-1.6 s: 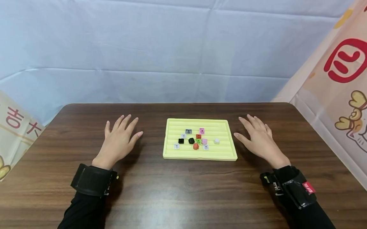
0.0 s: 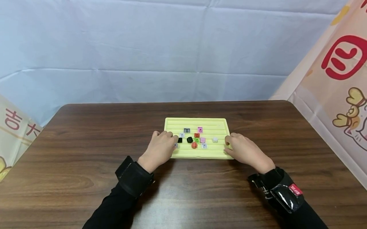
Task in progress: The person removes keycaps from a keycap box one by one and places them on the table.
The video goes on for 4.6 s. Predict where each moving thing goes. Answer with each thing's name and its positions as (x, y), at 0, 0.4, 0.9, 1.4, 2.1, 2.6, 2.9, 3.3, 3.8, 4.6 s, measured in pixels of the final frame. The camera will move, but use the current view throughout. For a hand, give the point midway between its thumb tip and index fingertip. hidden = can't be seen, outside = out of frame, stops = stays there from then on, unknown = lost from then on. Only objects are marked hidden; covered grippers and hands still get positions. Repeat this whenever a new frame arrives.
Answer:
white keycap: (175, 146) (175, 145) (175, 145) (169, 149) (166, 157) (164, 163) (163, 167) (163, 168) (164, 166) (163, 161)
left hand: (180, 146) (180, 145) (175, 143) (170, 149) (169, 164) (170, 170) (170, 168) (167, 168) (169, 166) (165, 162)

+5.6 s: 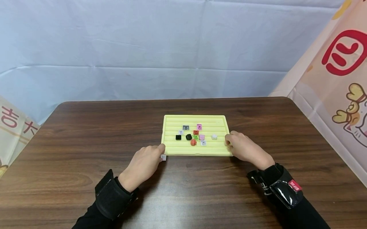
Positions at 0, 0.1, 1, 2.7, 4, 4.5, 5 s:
left hand: (165, 159) (166, 159) (165, 155) (199, 139) (195, 143) (189, 148) (186, 163)

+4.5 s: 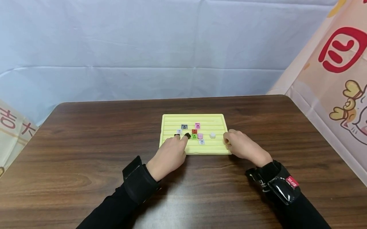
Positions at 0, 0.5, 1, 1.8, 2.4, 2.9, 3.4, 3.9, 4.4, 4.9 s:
left hand: (187, 147) (184, 161) (182, 169) (182, 168) (176, 160) (175, 156) (176, 157) (174, 156) (171, 156) (170, 157)

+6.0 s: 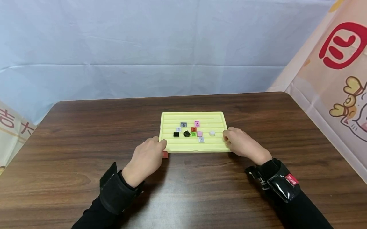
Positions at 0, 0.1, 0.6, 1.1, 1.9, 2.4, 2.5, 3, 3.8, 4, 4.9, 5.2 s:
black keycap: (176, 135) (176, 135) (176, 135) (176, 135) (176, 135) (176, 135) (176, 135) hidden hidden hidden (171, 140) (168, 145)
left hand: (165, 152) (163, 151) (155, 149) (155, 148) (171, 137) (178, 134) (178, 133) (181, 134) (180, 133) (180, 133) (171, 140) (169, 145)

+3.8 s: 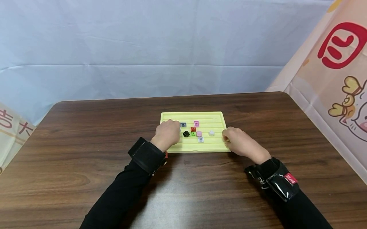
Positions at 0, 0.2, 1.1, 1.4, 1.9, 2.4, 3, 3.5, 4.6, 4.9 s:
black keycap: hidden hidden (170, 140) (168, 145) (166, 148) (166, 149) (167, 151) (170, 150) hidden hidden
left hand: (179, 133) (180, 133) (171, 140) (168, 145) (169, 151) (169, 151) (169, 151) (173, 151) (177, 164) (177, 166)

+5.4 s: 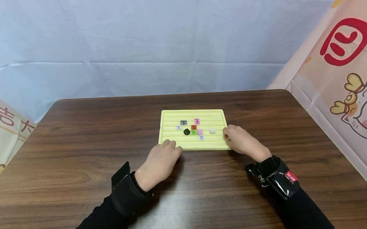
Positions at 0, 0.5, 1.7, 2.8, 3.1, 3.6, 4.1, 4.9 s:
left hand: (179, 157) (181, 159) (179, 152) (173, 151) (172, 151) (169, 151) (173, 147) (181, 137)

